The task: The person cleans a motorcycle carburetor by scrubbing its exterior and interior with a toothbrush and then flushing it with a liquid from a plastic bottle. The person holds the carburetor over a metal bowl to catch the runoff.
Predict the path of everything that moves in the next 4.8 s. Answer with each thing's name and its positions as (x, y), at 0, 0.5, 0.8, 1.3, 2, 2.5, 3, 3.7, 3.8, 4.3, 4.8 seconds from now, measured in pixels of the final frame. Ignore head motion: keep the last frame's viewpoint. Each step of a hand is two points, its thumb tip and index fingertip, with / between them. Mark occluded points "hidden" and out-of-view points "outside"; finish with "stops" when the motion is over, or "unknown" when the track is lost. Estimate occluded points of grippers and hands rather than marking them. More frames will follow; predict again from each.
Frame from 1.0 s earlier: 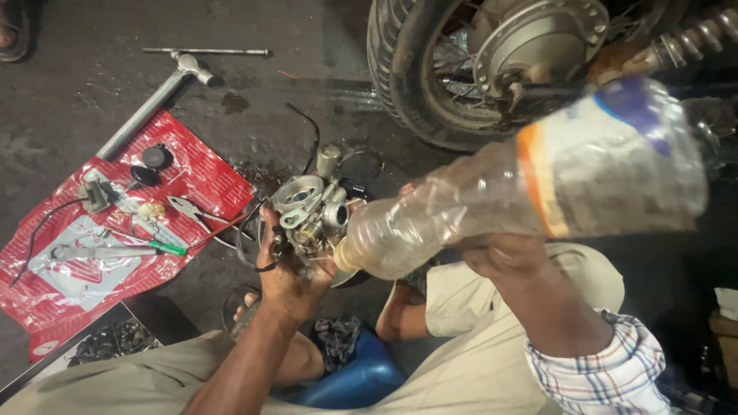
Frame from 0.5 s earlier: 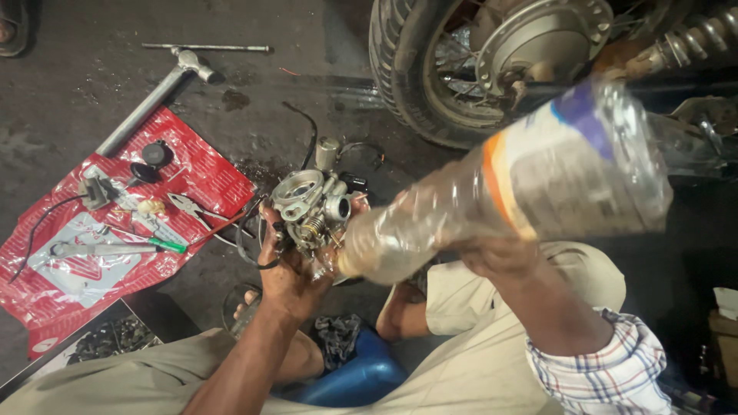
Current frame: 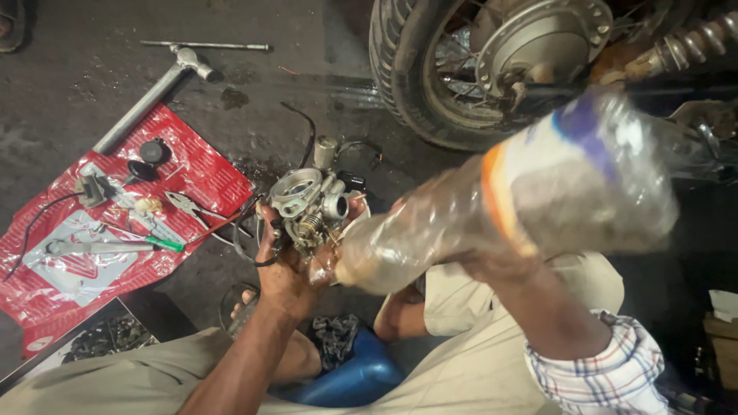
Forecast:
clear plastic bottle: (507, 202) (532, 197) (525, 190) (530, 192) (530, 159) (525, 133) (504, 124) (495, 115) (499, 114) (627, 78) (589, 68)
metal carburetor with hoses: (309, 205) (313, 208) (320, 207) (324, 211) (346, 222) (357, 227) (371, 239) (387, 246) (377, 244) (344, 223) (335, 242)
left hand: (259, 206)/(328, 188) (278, 210)/(312, 196) (292, 210)/(307, 195) (323, 229)/(302, 193) (348, 249)/(336, 191) (354, 269)/(383, 249) (368, 286)/(400, 269) (377, 294)/(404, 280) (371, 284)/(399, 268) (327, 232)/(320, 206) (287, 245)/(363, 230)
right hand: (464, 242)/(451, 179) (451, 250)/(459, 210) (466, 211)/(483, 167) (483, 203)/(499, 161) (458, 194)/(490, 140) (464, 177)/(479, 143) (450, 193)/(477, 129) (438, 181)/(462, 123) (446, 176)/(468, 118) (617, 82)/(606, 56) (606, 67)/(578, 46)

